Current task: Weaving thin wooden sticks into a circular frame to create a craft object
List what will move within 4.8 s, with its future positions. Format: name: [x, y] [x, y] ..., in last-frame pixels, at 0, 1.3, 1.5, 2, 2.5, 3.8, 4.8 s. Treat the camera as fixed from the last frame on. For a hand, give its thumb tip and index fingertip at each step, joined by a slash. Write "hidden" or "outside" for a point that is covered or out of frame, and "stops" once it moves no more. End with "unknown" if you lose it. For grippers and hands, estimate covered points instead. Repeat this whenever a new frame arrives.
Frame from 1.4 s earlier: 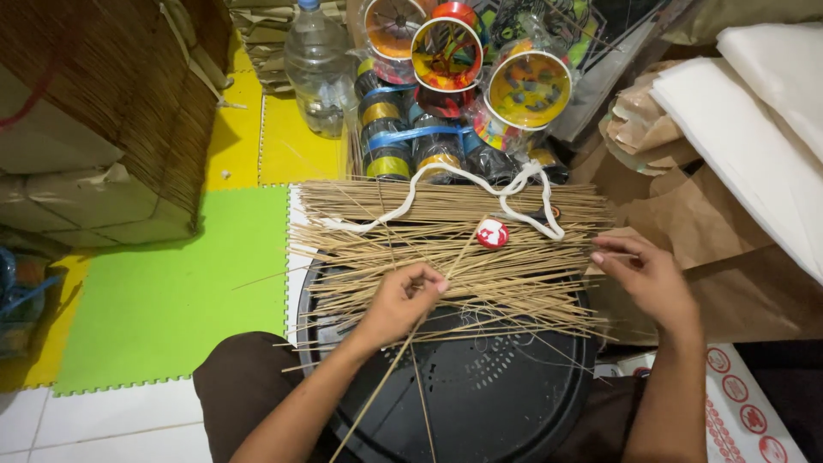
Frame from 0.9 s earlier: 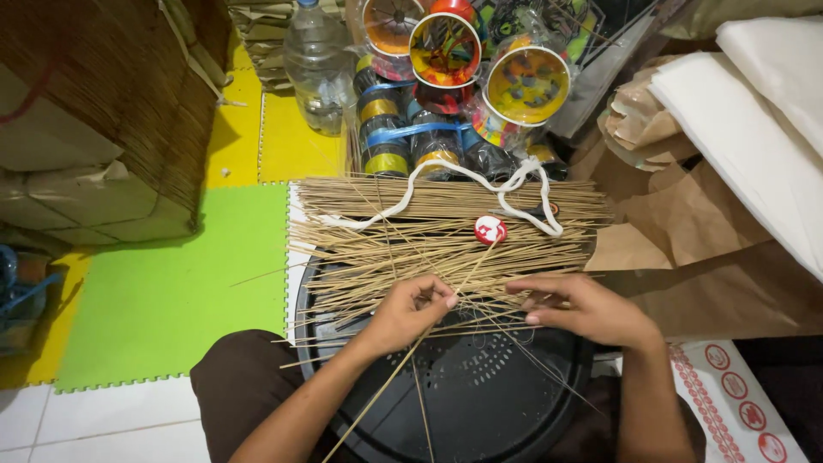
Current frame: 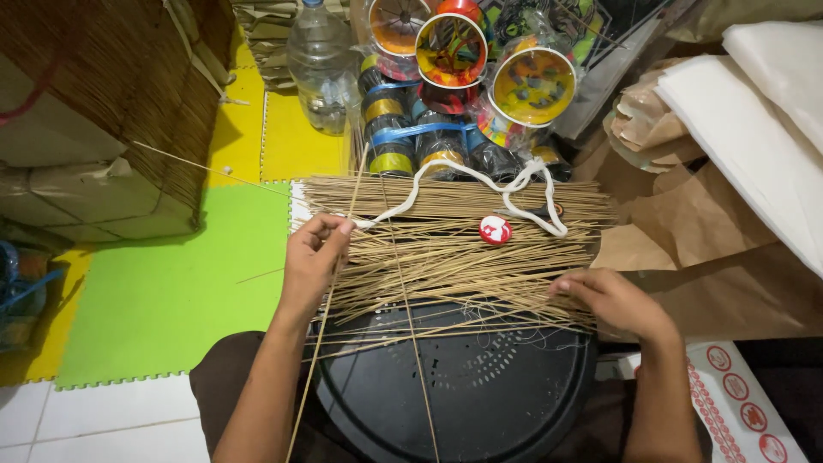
crossed pair of thin bamboo sticks: [345, 234] [458, 310] [460, 310] [456, 303] stops
fine white thread: [514, 322] [469, 312] [470, 313] [469, 310] [477, 307] stops
left hand: [348, 226]/[354, 225] [456, 315]/[459, 311] [457, 316]/[460, 312] [452, 309]/[455, 306] stops
right hand: [557, 284]/[545, 287] [469, 311]/[465, 306] [469, 309]/[468, 305] [477, 317]/[476, 316] [492, 313]/[491, 315] [494, 307]/[492, 309] [494, 298]/[489, 293]

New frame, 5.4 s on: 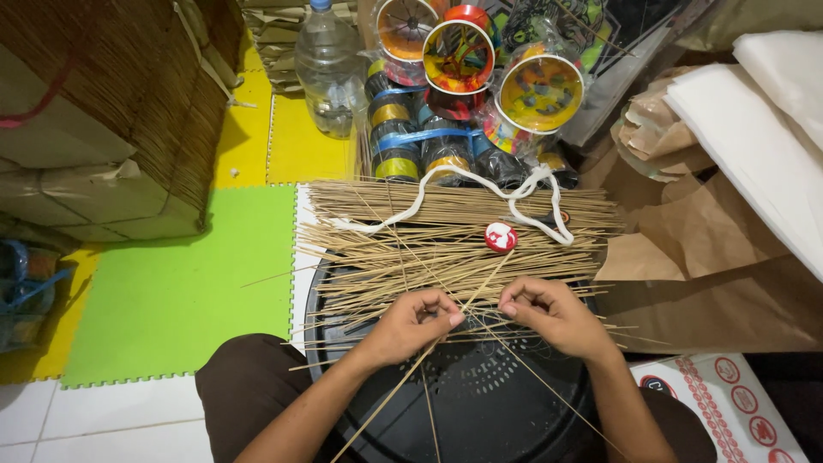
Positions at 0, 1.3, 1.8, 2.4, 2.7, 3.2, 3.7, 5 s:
crossed pair of thin bamboo sticks: [462, 310] [470, 323] [477, 338] [466, 324] [455, 309] [460, 314] [455, 309] [432, 292]
fine white thread: [486, 311] [506, 292] [518, 292] [515, 288] [505, 315] [503, 311] [505, 280] [443, 300]
left hand: [458, 319]/[460, 316] [467, 333]/[467, 329] [477, 347]/[470, 353] [465, 334]/[465, 330] [451, 318]/[453, 315] [455, 325]/[458, 321] [452, 318]/[453, 315] [437, 294]/[435, 290]
right hand: [503, 310]/[499, 310] [525, 278]/[521, 274] [543, 267]/[538, 261] [543, 266]/[542, 261] [529, 306]/[526, 320] [560, 277]/[551, 297] [561, 253]/[547, 257] [447, 304]/[436, 286]

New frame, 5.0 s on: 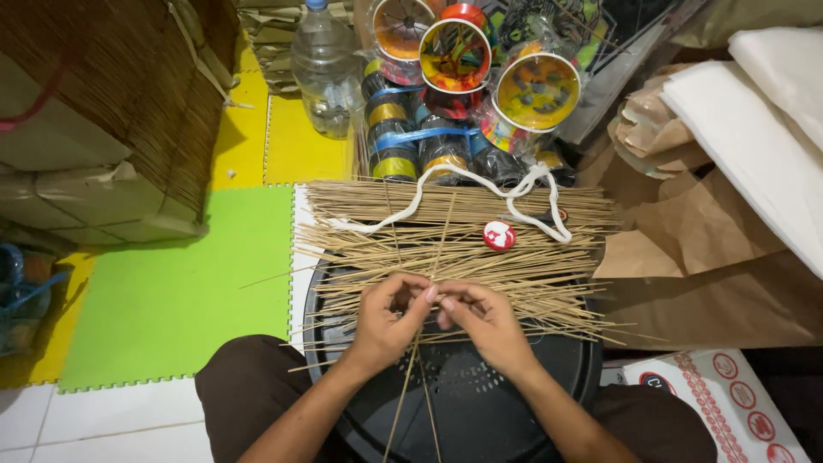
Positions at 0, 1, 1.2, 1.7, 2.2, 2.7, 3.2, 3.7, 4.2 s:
crossed pair of thin bamboo sticks: [430, 291] [435, 288] [440, 294] [454, 304] [463, 315] [452, 301] [430, 283] [411, 269] [395, 263]
fine white thread: [441, 298] [467, 304] [484, 285] [485, 281] [485, 289] [471, 296] [444, 299] [453, 325] [493, 326]
left hand: [435, 292]/[433, 288] [438, 292]/[436, 292] [443, 300]/[443, 297] [456, 312]/[457, 310] [465, 322]/[464, 315] [453, 307]/[453, 307] [433, 289]/[432, 289] [417, 272]/[416, 275] [397, 264]/[399, 261]
right hand: [445, 302]/[434, 284] [491, 304]/[473, 306] [517, 276]/[499, 252] [501, 258]/[510, 218] [495, 265]/[509, 213] [478, 278]/[483, 235] [458, 326]/[430, 279] [472, 355]/[449, 323] [510, 332]/[512, 339]

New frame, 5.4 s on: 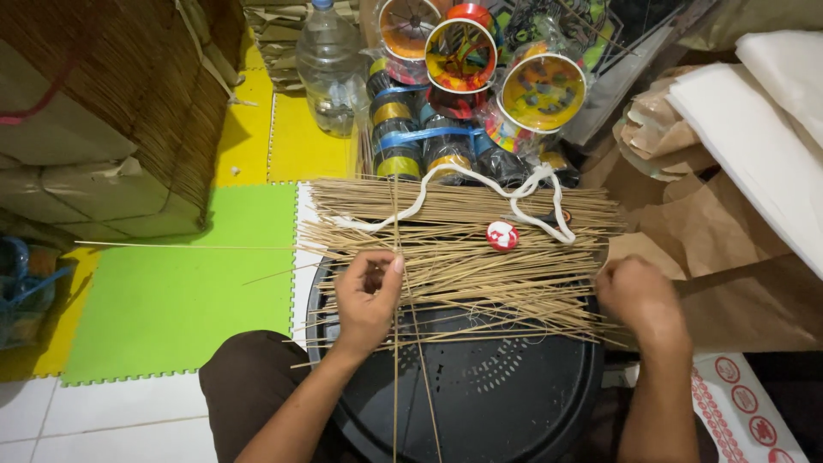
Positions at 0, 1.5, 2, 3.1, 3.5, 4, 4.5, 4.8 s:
crossed pair of thin bamboo sticks: [397, 261] [416, 260] [450, 284] [481, 314] [483, 318] [482, 316] [469, 303] [459, 293]
fine white thread: [540, 296] [442, 301] [474, 283] [497, 286] [499, 286] [498, 286] [489, 284] [483, 283]
left hand: [402, 264]/[400, 267] [421, 261]/[419, 263] [453, 286]/[452, 285] [482, 319]/[479, 319] [485, 323]/[482, 325] [484, 322]/[481, 324] [473, 309]/[470, 313] [460, 299]/[461, 298]
right hand: [603, 275]/[609, 287] [452, 312]/[441, 316] [485, 272]/[481, 240] [504, 268]/[522, 201] [495, 264]/[522, 198] [502, 268]/[520, 197] [496, 274]/[507, 214] [495, 277]/[493, 228]

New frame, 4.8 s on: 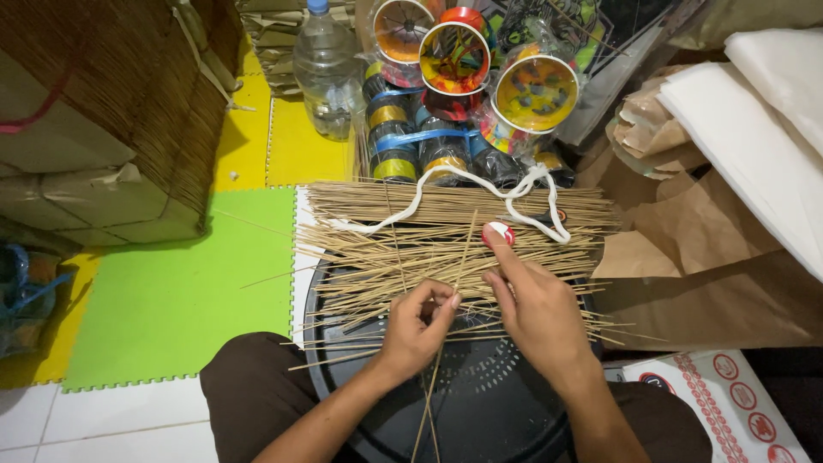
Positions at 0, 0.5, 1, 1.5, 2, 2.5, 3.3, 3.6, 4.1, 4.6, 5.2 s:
crossed pair of thin bamboo sticks: [454, 296] [437, 276] [416, 262] [408, 258] [423, 261] [432, 264] [435, 263] [427, 258] [432, 260] [423, 252] [433, 264]
fine white thread: [477, 286] [463, 285] [450, 291] [455, 301] [447, 286] [454, 277] [464, 284] [446, 307] [444, 325] [462, 292] [468, 301]
left hand: [455, 301]/[456, 301] [440, 279]/[441, 282] [421, 262]/[422, 267] [411, 259]/[414, 263] [427, 263]/[427, 262] [434, 265]/[433, 263] [436, 263]/[438, 263] [425, 257]/[426, 256] [435, 259]/[433, 266] [424, 252]/[424, 252] [436, 265]/[437, 264]
right hand: [489, 279]/[485, 231] [472, 290]/[473, 240] [462, 300]/[449, 260] [470, 309]/[469, 309] [453, 294]/[447, 259] [460, 278]/[448, 270] [474, 288]/[455, 272] [457, 321]/[435, 320] [448, 335]/[434, 351] [473, 298]/[450, 289] [475, 316]/[455, 314]

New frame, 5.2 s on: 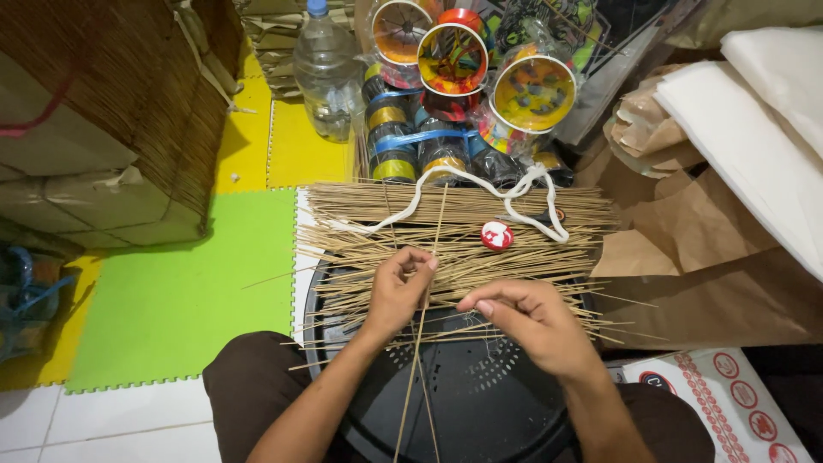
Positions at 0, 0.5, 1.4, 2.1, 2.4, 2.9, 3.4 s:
crossed pair of thin bamboo sticks: [432, 264] [429, 262] [445, 279] [435, 269] [429, 267] stops
fine white thread: [467, 300] [462, 313] [459, 275] [451, 277] [436, 285] [432, 288] [448, 286]
left hand: [435, 264]/[436, 263] [430, 262]/[432, 265] [446, 280]/[447, 276] [437, 272]/[437, 265] [427, 265]/[431, 261] stops
right hand: [473, 314]/[453, 313] [467, 323]/[473, 325] [466, 275]/[462, 270] [454, 283]/[451, 274] [435, 289]/[429, 266] [434, 295]/[430, 294] [455, 294]/[449, 296]

